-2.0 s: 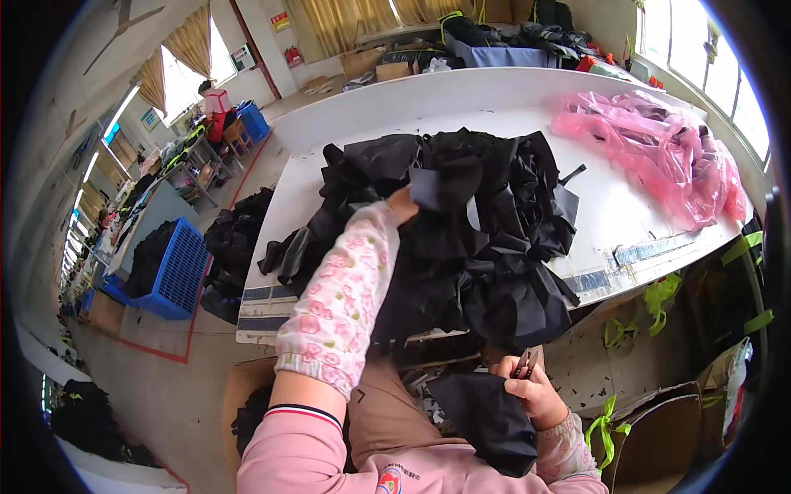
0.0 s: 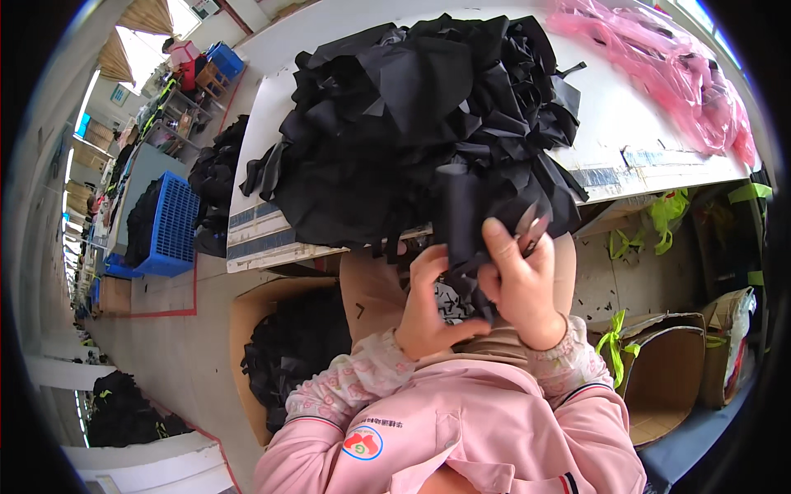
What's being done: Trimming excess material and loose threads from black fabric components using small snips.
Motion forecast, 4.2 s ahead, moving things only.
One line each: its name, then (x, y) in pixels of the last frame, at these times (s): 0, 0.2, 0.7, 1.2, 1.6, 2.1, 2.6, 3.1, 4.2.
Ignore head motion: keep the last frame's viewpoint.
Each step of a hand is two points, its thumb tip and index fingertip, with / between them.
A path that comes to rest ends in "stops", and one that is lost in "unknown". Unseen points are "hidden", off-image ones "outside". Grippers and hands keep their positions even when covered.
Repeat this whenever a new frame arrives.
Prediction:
small metal thread snips: (530, 231) (528, 273) (527, 244) (528, 251) (526, 263) (571, 229) hidden hidden (486, 259)
black fabric piece: (472, 235) (464, 226) (475, 228) (464, 226) (474, 242) (477, 210) (456, 276) (455, 292) (458, 303)
left hand: (471, 316)/(442, 262) (453, 267)/(449, 233) (443, 250)/(439, 239) (442, 260)/(438, 240) (458, 267)/(461, 247) (427, 260)/(427, 233) (447, 278)/(441, 234) (446, 273)/(452, 270) (454, 301)/(456, 293)
right hand: (495, 227)/(498, 233) (480, 263)/(493, 217) (488, 251)/(498, 253) (489, 259)/(490, 252) (485, 271)/(489, 262) (539, 225)/(551, 220) (473, 274)/(480, 260) (471, 283)/(478, 272) (463, 282)/(468, 267)

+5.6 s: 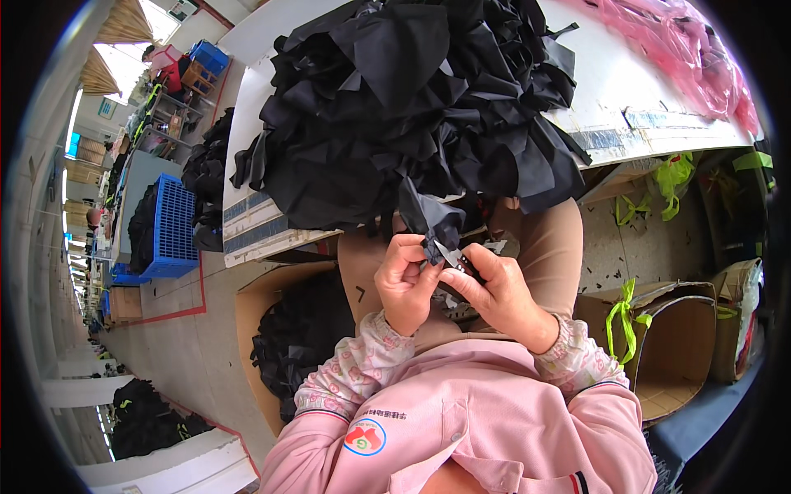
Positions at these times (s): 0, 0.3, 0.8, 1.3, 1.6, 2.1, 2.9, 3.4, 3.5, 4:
small metal thread snips: (459, 262) (460, 262) (479, 255) (476, 273) (476, 278) (492, 283) (479, 310) (476, 316) (476, 316) (493, 284)
black fabric piece: (433, 225) (434, 225) (449, 252) (465, 287) (464, 286) (460, 310) (444, 334) (444, 338) (445, 339) (467, 284)
left hand: (441, 262)/(436, 254) (445, 269)/(440, 260) (443, 277)/(440, 270) (448, 291)/(451, 284) (450, 296)/(453, 289) (444, 306)/(451, 301) (444, 327)/(449, 325) (448, 332)/(451, 329) (448, 334)/(451, 330) (457, 289)/(460, 283)
right hand: (446, 278)/(473, 276) (448, 276)/(472, 276) (468, 278)/(491, 279) (472, 298)/(497, 280) (472, 299)/(497, 283) (489, 306)/(511, 288) (484, 334)/(496, 307) (481, 338)/(490, 313) (483, 339)/(492, 313) (486, 308)/(507, 290)

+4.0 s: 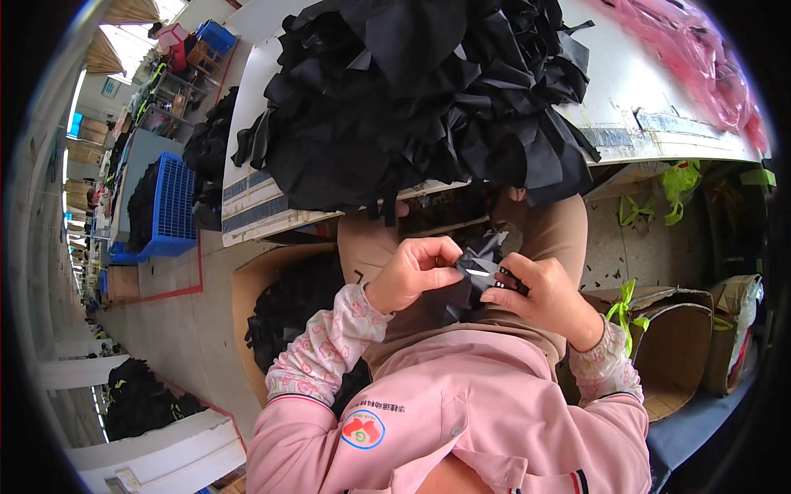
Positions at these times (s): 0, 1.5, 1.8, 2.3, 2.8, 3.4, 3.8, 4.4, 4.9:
small metal thread snips: (496, 275) (506, 242) (495, 243) (518, 198) (450, 107) (477, 180) (489, 223) (543, 205) (590, 208)
black fabric piece: (470, 274) (466, 260) (467, 259) (362, 297) hidden hidden hidden hidden hidden
black fabric piece: (414, 35) (414, 35) (414, 35) (414, 35) (374, 77) (417, 244) (421, 223) (457, 211) (465, 251)
left hand: (459, 278)/(462, 272) (462, 270)/(460, 262) (461, 270)/(458, 259) (327, 346)/(321, 337) (345, 228)/(390, 222) (388, 178)/(397, 144) (423, 225)/(423, 192) (442, 269)/(445, 250) (459, 302)/(466, 295)
right hand: (488, 300)/(510, 282) (496, 259)/(514, 257) (488, 262)/(503, 254) (500, 209)/(516, 203) (411, 139)/(434, 137) (538, 266)/(537, 259) (452, 231)/(458, 197) (506, 214)/(498, 194) (550, 209)/(546, 194)

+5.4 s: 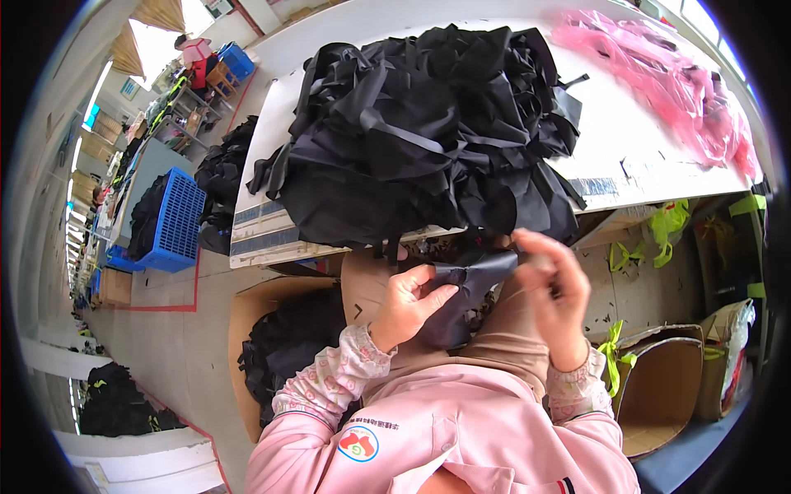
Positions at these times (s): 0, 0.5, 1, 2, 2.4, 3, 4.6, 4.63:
small metal thread snips: (554, 287) hidden hidden (503, 278) (491, 269) (456, 295) (476, 298) (474, 298)
black fabric piece: (465, 290) (451, 290) (454, 291) (455, 313) (448, 306) (432, 273) (451, 308) (450, 308)
left hand: (454, 293)/(458, 279) (450, 293)/(444, 269) (446, 290)/(450, 275) (454, 315)/(459, 301) (448, 302)/(449, 295) (436, 288)/(434, 278) (440, 314)/(446, 306) (440, 315)/(445, 307)
right hand: (520, 272)/(525, 241) (475, 286)/(476, 269) (472, 289)/(481, 278) (469, 293)/(475, 287) (467, 276)/(477, 259) (450, 309)/(456, 319) (470, 322)/(492, 311) (470, 325)/(493, 312)

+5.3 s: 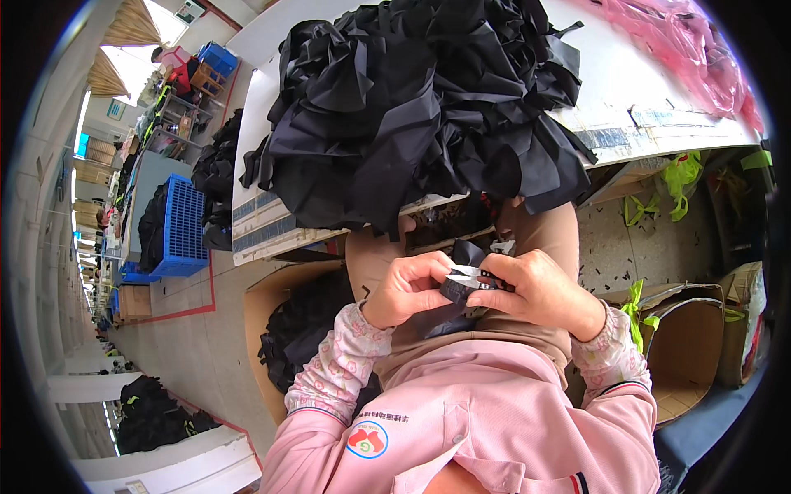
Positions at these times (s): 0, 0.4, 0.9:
small metal thread snips: (477, 279) (485, 282) (490, 303)
black fabric piece: (455, 290) (460, 298) (455, 330)
left hand: (452, 302)/(458, 290) (452, 311)/(459, 303) (440, 323)/(447, 319)
right hand: (475, 304)/(499, 284) (485, 305)/(505, 290) (491, 331)/(505, 304)

